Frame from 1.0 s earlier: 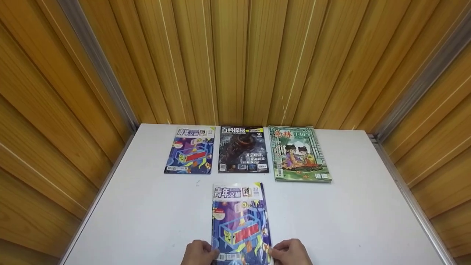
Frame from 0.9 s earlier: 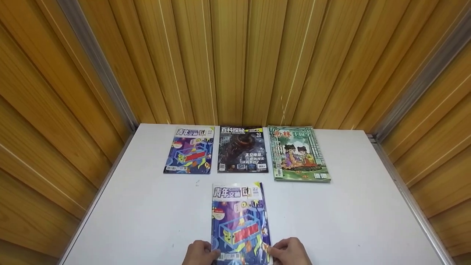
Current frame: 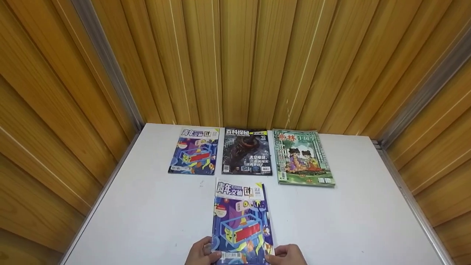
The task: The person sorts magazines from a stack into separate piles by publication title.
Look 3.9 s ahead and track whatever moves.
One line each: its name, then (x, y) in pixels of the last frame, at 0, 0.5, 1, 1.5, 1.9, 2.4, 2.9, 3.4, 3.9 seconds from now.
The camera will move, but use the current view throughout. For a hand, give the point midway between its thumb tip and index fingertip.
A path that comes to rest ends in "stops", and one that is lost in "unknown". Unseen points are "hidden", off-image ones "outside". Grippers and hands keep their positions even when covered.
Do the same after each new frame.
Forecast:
purple illustrated magazine: (241, 222) (231, 209) (224, 192) (213, 174) (206, 164) (197, 154) (195, 149) stops
left hand: (228, 250) (217, 239) (209, 222) (198, 203) (190, 189) (182, 175) (179, 167) stops
right hand: (269, 260) (260, 246) (252, 226) (241, 205) (231, 190) (220, 178) (215, 172) stops

